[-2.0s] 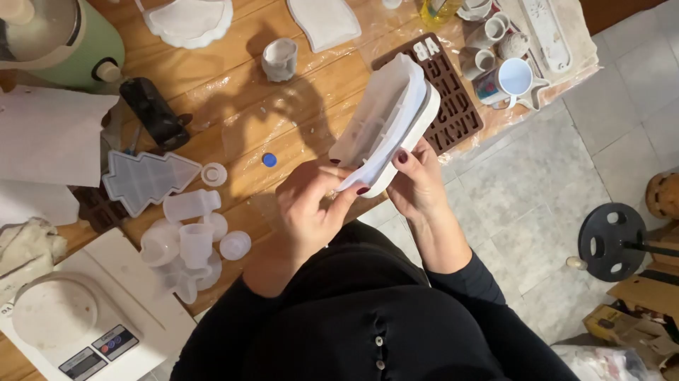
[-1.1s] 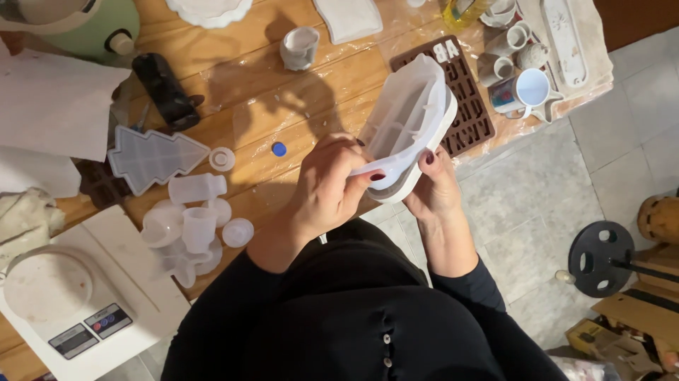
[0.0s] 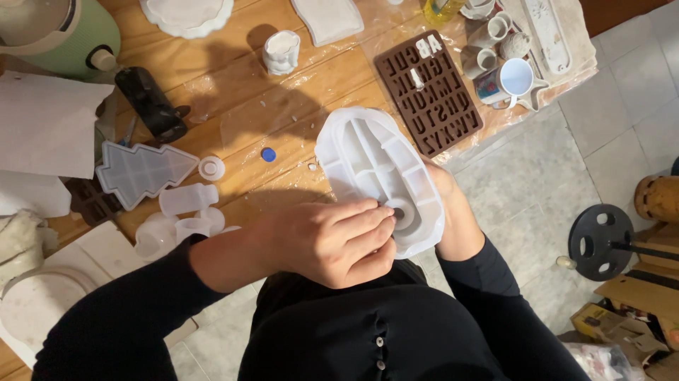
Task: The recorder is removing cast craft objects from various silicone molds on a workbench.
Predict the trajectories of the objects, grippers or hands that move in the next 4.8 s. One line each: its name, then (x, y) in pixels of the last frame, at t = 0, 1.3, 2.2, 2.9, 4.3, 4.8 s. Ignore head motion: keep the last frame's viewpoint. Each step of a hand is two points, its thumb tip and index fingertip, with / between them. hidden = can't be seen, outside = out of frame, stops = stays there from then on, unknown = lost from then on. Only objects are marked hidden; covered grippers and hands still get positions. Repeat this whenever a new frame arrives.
translucent oval silicone mold: (379, 180) (365, 139) (375, 127) (409, 199) (392, 148) (388, 139)
white oval cast tray: hidden hidden (407, 174) hidden (413, 204) (400, 208)
left hand: (383, 241)/(381, 236) (379, 198)/(380, 191) (381, 202)/(381, 184) (387, 265)/(392, 285) (389, 226)/(372, 227) (382, 203)/(377, 198)
right hand: (404, 168)/(380, 149) (395, 113)/(344, 104) (416, 126)/(374, 126) (450, 182)/(404, 145) (434, 165)/(394, 140) (428, 168)/(394, 147)

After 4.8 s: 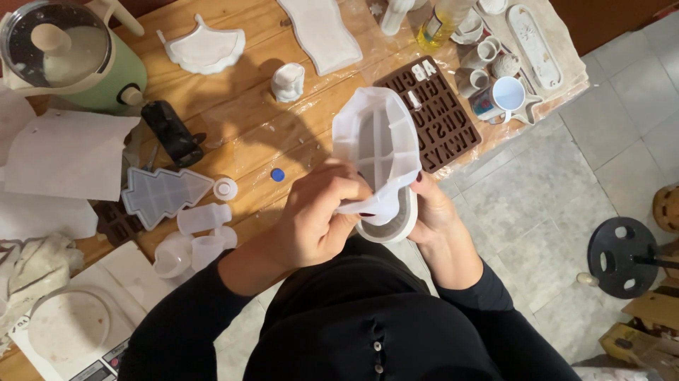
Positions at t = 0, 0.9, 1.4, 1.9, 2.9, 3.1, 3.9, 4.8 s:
translucent oval silicone mold: (376, 151) (425, 191) (462, 210) (477, 244) (433, 252) (435, 245) (375, 191) (278, 153)
white oval cast tray: (395, 217) hidden hidden hidden (498, 237) (509, 230) (431, 208) (477, 181)
left hand: (370, 206)/(364, 199) (391, 283)/(394, 258) (383, 267)/(379, 261) (374, 292)/(356, 307) (381, 260)/(402, 231) (381, 251)/(397, 225) (368, 218)/(363, 200) (293, 181)/(303, 169)
right hand: (417, 177)/(385, 161) (419, 173)/(402, 147) (421, 186)/(411, 154) (419, 187)/(414, 148) (407, 207)/(418, 140) (406, 229)/(423, 149) (388, 243)/(430, 166) (480, 230)/(440, 137)

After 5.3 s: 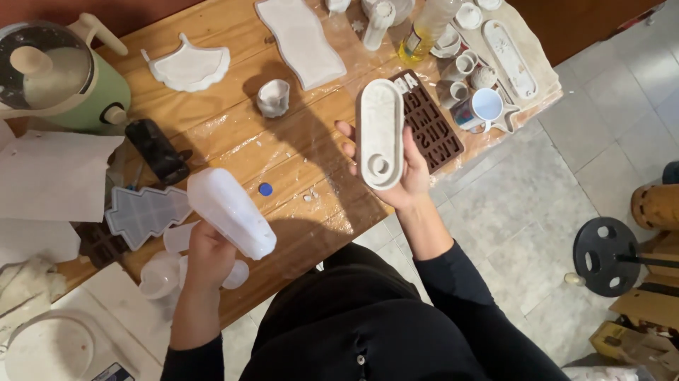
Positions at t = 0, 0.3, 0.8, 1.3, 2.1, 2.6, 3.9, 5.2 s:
translucent oval silicone mold: (230, 212) (235, 232) (244, 233) (238, 232) stops
white oval cast tray: (381, 133) (362, 128) (361, 137) (314, 154) (323, 172) (328, 170) (303, 165) (328, 173)
left hand: (241, 229)/(245, 223) (242, 238)/(237, 234) (248, 236)/(241, 240) (287, 155)/(319, 152) (328, 190)/(312, 147) (281, 176)/(291, 164) (274, 183)/(273, 166) (282, 184)/(289, 173)
right hand: (414, 126)/(366, 106) (387, 125)/(346, 112) (385, 139)/(356, 121) (304, 216)/(311, 168) (350, 155)/(337, 154) (368, 156)/(352, 146) (349, 166)/(341, 141) (308, 214)/(307, 181)

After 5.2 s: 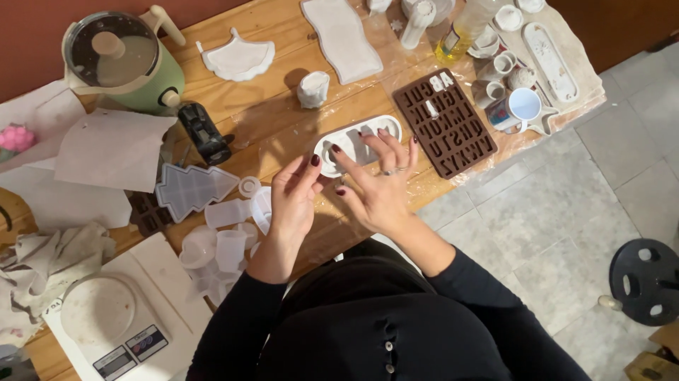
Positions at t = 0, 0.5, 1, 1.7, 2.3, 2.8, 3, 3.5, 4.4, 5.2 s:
translucent oval silicone mold: (265, 212) (265, 212) (265, 212) (265, 212) (265, 212) (265, 212) (265, 212) (265, 212) (306, 215) (367, 168)
white oval cast tray: (358, 146) (354, 153) (356, 150) (368, 152) (413, 105) (412, 62) (413, 59) (421, 62) stops
left hand: (314, 162)/(320, 153) (305, 167)/(318, 156) (307, 170)/(316, 155) (318, 171)/(325, 154) (407, 128)/(401, 95) (404, 83)/(400, 58) (407, 84)/(399, 53) (394, 190)/(393, 165) (288, 220)/(264, 204) (363, 161)/(351, 167)
right hand: (336, 189)/(337, 157) (366, 176)/(371, 155) (380, 166)/(381, 134) (423, 147)/(414, 129) (455, 145)/(451, 133) (447, 157)/(439, 149) (439, 160)/(432, 153) (390, 153)/(374, 168) (312, 195)/(316, 186) (378, 162)/(386, 150)

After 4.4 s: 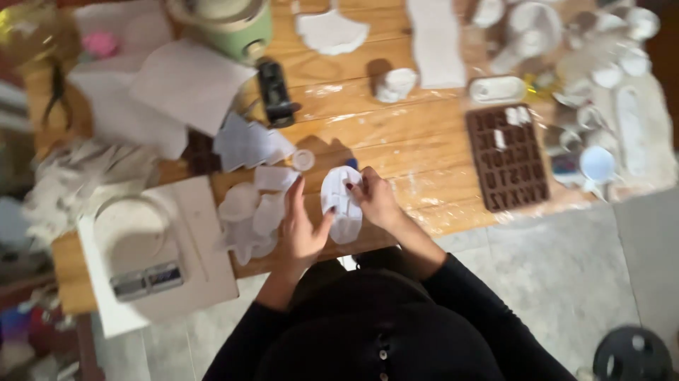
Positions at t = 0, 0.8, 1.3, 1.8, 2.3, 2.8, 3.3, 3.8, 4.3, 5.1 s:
translucent oval silicone mold: (342, 203) (408, 175) (416, 162) (420, 144) (416, 157) (404, 171) (414, 190) (405, 168) (417, 157) (416, 179)
left hand: (325, 203)/(308, 181) (408, 167)/(393, 169) (397, 182)/(390, 189) (389, 172)/(390, 175) (385, 166)/(401, 160) (410, 139)/(415, 127) (401, 144)/(406, 148) (401, 150)/(404, 135) (438, 156)/(431, 115) (427, 181)/(417, 133)
right hand: (350, 185)/(356, 177) (421, 172)/(433, 163) (432, 158)/(440, 158) (423, 170)/(419, 166) (438, 172)/(421, 171) (431, 168)/(442, 142) (446, 156)/(439, 156) (434, 161)/(435, 154) (478, 167)/(457, 152) (436, 168)/(429, 166)

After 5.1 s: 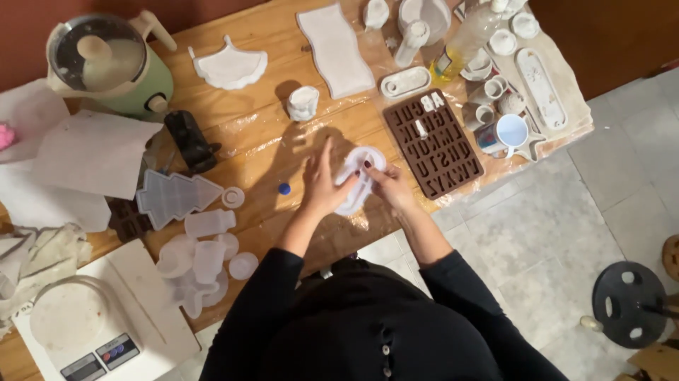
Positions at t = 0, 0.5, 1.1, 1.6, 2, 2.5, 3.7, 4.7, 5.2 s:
translucent oval silicone mold: (358, 180) (346, 178) (339, 157) (364, 172) (331, 218) (183, 239) (176, 219) stops
white ginkgo leaf mold with cast: (230, 66) (230, 66) (230, 66) (230, 66) (230, 66) (230, 66) (230, 66) (230, 57) (263, 76)
left hand: (361, 180)/(339, 137) (347, 175)/(333, 174) (350, 172)/(320, 135) (366, 190)/(347, 150) (340, 239)/(308, 204) (205, 245)/(174, 226) (298, 259)/(291, 245) (300, 259)/(300, 256) (230, 174)/(207, 153)
right hand: (370, 165)/(364, 165) (357, 178)/(360, 173) (389, 143)/(363, 157) (398, 162)/(362, 168) (356, 206)/(346, 204) (325, 219)/(319, 217) (267, 71)/(259, 34) (251, 52)/(250, 52) (305, 63)/(301, 49)

